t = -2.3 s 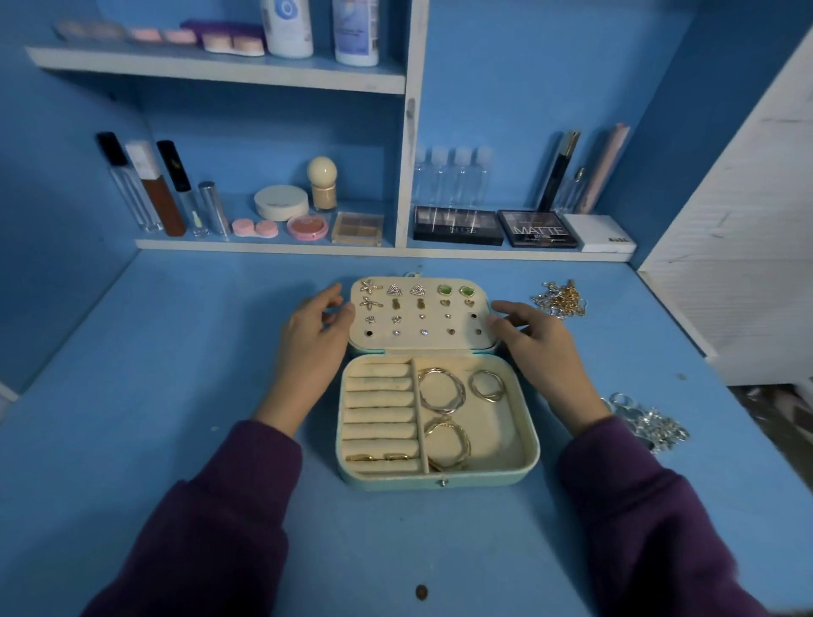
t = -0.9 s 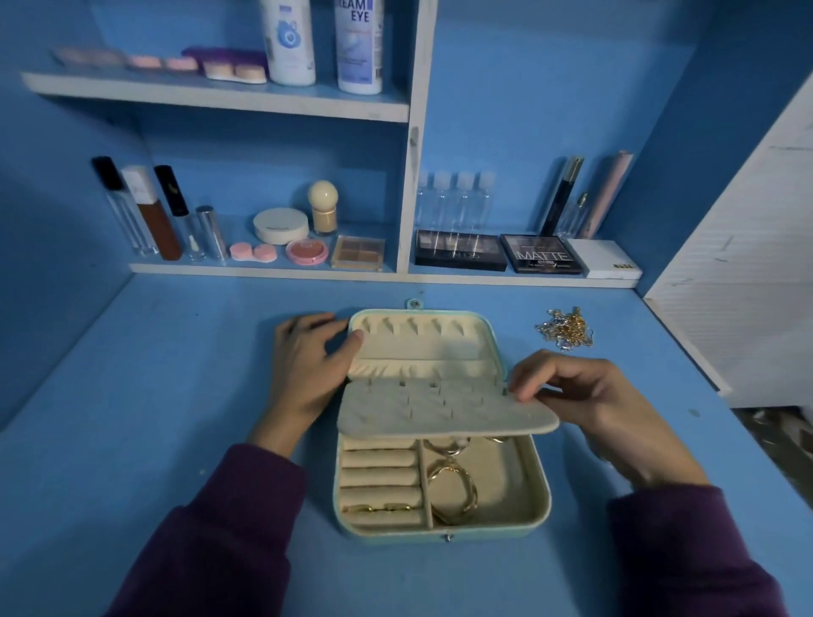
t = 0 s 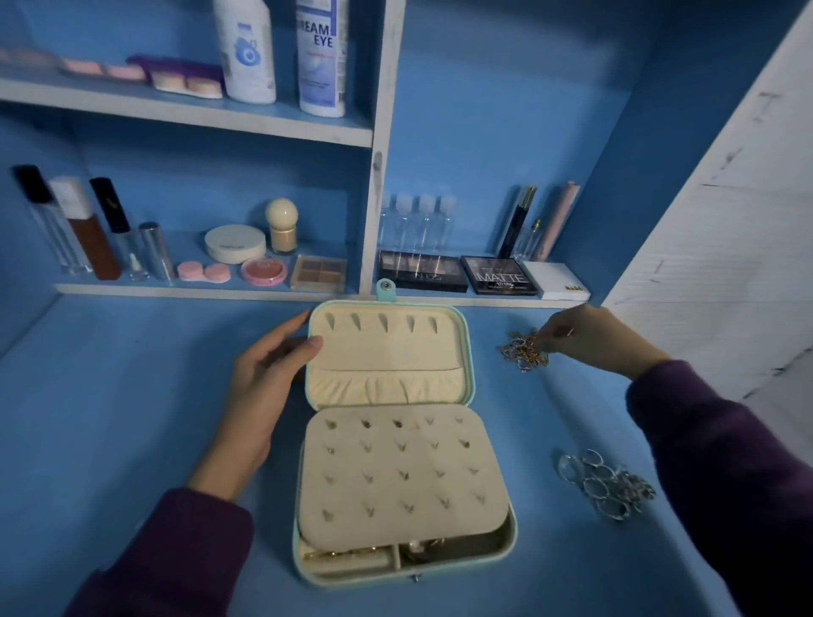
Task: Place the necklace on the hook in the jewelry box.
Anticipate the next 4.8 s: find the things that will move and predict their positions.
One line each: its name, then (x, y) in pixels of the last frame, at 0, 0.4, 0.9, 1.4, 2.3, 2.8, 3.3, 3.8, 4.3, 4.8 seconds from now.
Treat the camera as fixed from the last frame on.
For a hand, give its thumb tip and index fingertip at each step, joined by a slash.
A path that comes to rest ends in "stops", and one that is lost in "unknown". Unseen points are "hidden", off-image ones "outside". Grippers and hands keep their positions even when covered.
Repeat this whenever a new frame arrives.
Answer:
thin gold chain: hidden hidden (554, 294) (474, 259) (329, 330) (328, 335) (325, 344) (334, 343) (331, 342) (339, 340)
left hand: (318, 338)/(310, 302) (320, 338)/(312, 302) (320, 339)/(313, 303) (349, 340)/(334, 310) (349, 379)/(338, 298) (351, 376)/(339, 296) (350, 377)/(337, 297) (346, 377)/(340, 296) (350, 377)/(338, 295) (357, 370)/(338, 297)
right hand: (537, 345)/(537, 346) (540, 352)/(541, 358) (584, 248)/(587, 254) (484, 210)/(492, 216) (338, 282)/(334, 288) (351, 289)/(349, 292) (377, 370)/(347, 373) (390, 376)/(337, 363) (394, 367)/(332, 363) (419, 346)/(367, 332)

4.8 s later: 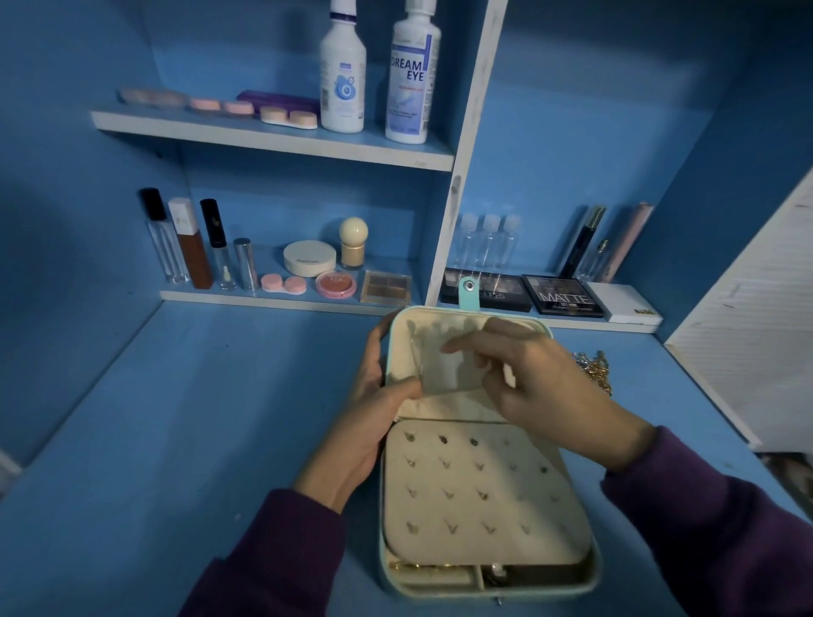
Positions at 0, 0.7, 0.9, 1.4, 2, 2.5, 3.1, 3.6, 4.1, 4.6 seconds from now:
gold large-link chain: hidden hidden hidden (590, 373) (604, 345) (615, 335) (509, 347) (457, 347) (449, 358) (444, 358)
left hand: (432, 386)/(417, 314) (429, 378)/(411, 317) (427, 380)/(413, 319) (426, 380)/(412, 319) (426, 381)/(407, 320) (426, 380)/(407, 318) (438, 368)/(414, 319) (443, 390)/(420, 317) (436, 393)/(417, 311) (434, 395)/(416, 312)
right hand: (498, 366)/(446, 349) (597, 373)/(595, 379) (599, 377)/(598, 385) (596, 367)/(600, 372) (618, 311)/(611, 312) (590, 295)/(584, 286) (518, 301)/(500, 284) (465, 296)/(441, 277) (456, 307)/(420, 282) (448, 313)/(418, 279)

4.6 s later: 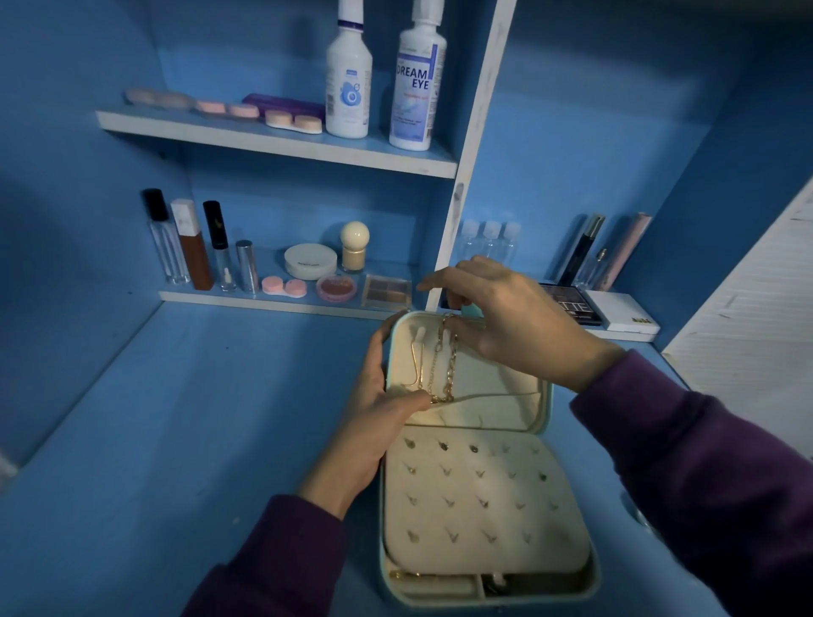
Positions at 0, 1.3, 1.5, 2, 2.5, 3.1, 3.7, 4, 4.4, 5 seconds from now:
gold link bracelet: hidden hidden hidden hidden hidden hidden hidden (596, 383) (608, 354) (606, 357)
left hand: (434, 401)/(417, 317) (409, 340)/(418, 316) stops
right hand: (449, 318)/(420, 285) (470, 412)/(472, 415) (469, 412)/(471, 416) (467, 410)/(469, 411) (494, 372)/(478, 365) (602, 371)/(585, 372) (601, 379)/(594, 381) (599, 374)/(604, 380) (623, 326)/(633, 328) (597, 326)/(587, 316)

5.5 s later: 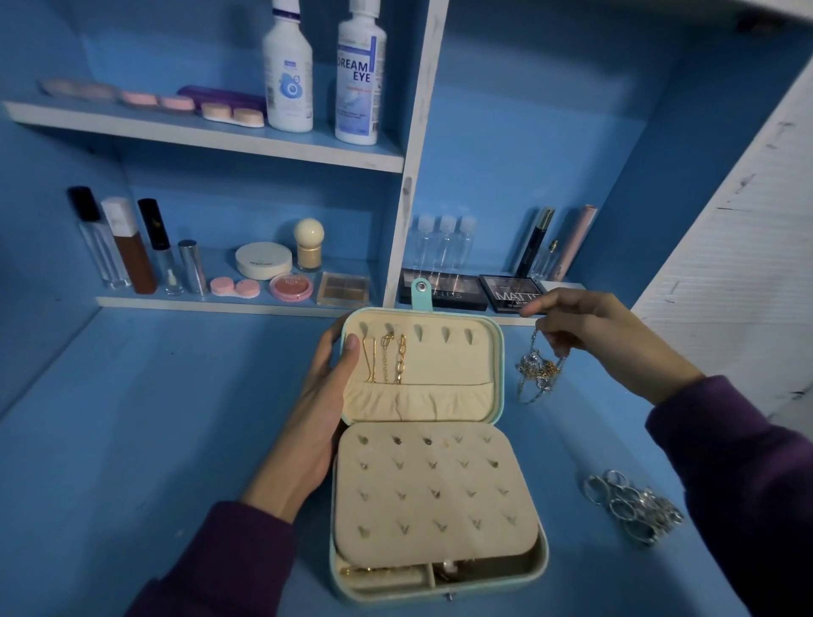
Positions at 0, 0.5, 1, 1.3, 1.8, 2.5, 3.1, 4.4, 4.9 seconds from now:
gold link bracelet: (539, 359) (540, 364) (536, 345) (554, 325) (521, 314) (463, 304) (482, 287) (588, 348) (586, 355)
fine-link metal chain: hidden hidden hidden hidden hidden (434, 364) (467, 349) (465, 351) (525, 394)
left hand: (358, 337)/(367, 314) (357, 336)/(366, 316) (357, 335)/(368, 313) (356, 336)/(365, 312) (359, 338)/(368, 316) (392, 356)/(392, 335) (461, 362)/(469, 352) (499, 286)/(507, 293) (531, 360)/(526, 363)
right hand: (538, 323)/(522, 317) (542, 331)/(525, 313) (548, 311)/(530, 292) (567, 279)/(542, 258) (546, 266)/(520, 246) (498, 233)/(475, 209) (521, 212)/(495, 183) (579, 302)/(569, 280) (574, 323)/(563, 299)

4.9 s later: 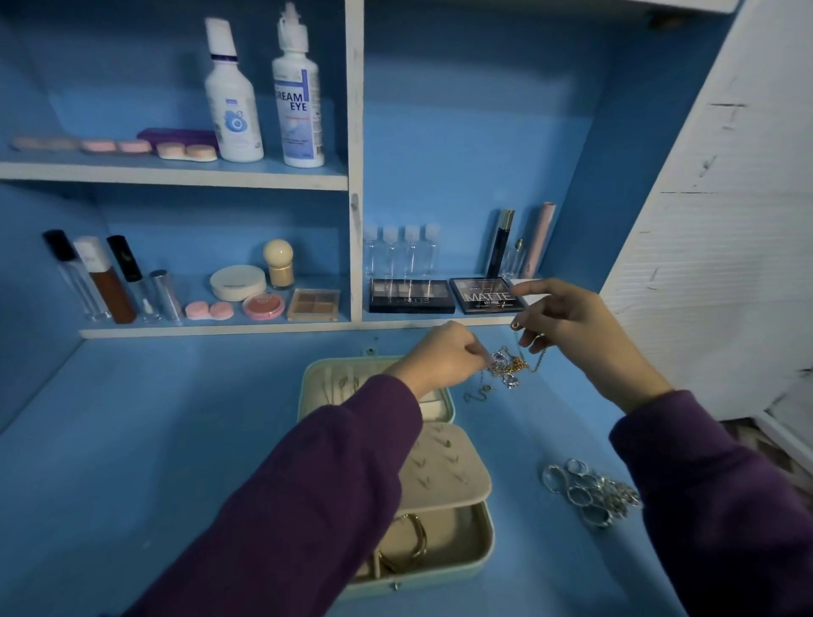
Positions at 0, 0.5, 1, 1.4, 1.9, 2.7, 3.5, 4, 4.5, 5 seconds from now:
mint green jewelry box: (394, 468) (394, 468) (388, 452) (390, 449) (391, 449) (392, 449) (386, 448) stops
gold link bracelet: (535, 349) (455, 336) (395, 330) (382, 340) (378, 356) (377, 364) stops
left hand: (487, 357)/(485, 361) (312, 362)/(298, 358) (340, 359)/(319, 327) (352, 400)/(324, 322) (346, 407)/(322, 313) (350, 407)/(323, 314) (310, 335)/(335, 327) stops
right hand: (521, 318)/(508, 296) (446, 302)/(434, 275) (391, 294)/(372, 266) (378, 295)/(354, 268) (389, 310)/(347, 294) (382, 327)/(367, 286) (404, 413)/(411, 410) (402, 413)/(403, 413) (440, 361)/(420, 354) (490, 391)/(480, 391)

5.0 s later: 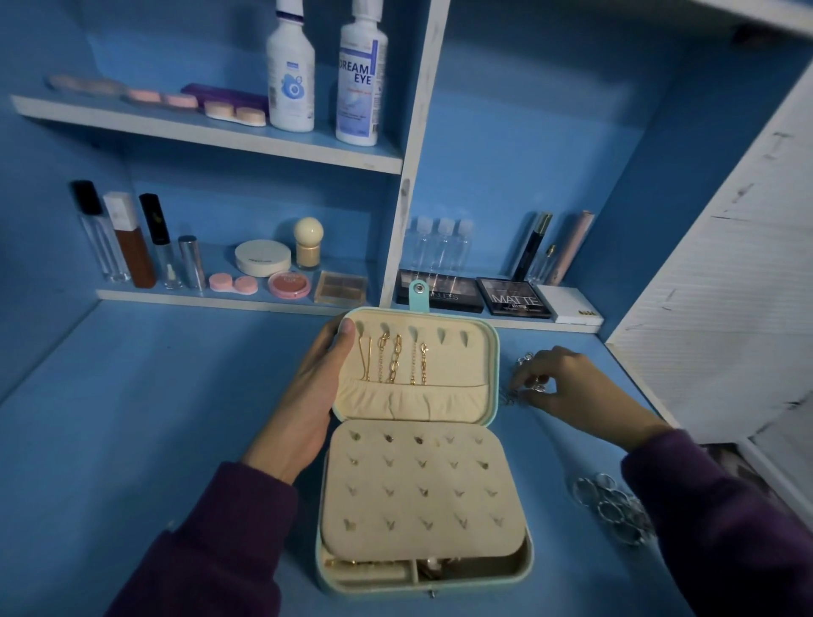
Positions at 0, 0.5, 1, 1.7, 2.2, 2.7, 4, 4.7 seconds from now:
fine-link metal chain: (511, 398) (511, 393) (507, 366) (467, 326) (445, 345) (451, 354) (444, 364) (442, 364)
left hand: (351, 320)/(377, 313) (353, 321)/(377, 312) (352, 318)/(376, 310) (389, 358)/(370, 317) (388, 396)/(374, 312) (391, 396)/(377, 311) (389, 395)/(371, 311) (390, 390)/(373, 315)
right hand: (519, 396)/(510, 395) (497, 377)/(500, 381) (521, 337)/(524, 338) (492, 265)/(481, 258) (456, 302)/(438, 293) (465, 313)/(436, 304) (473, 385)/(451, 388) (539, 330)/(522, 332)

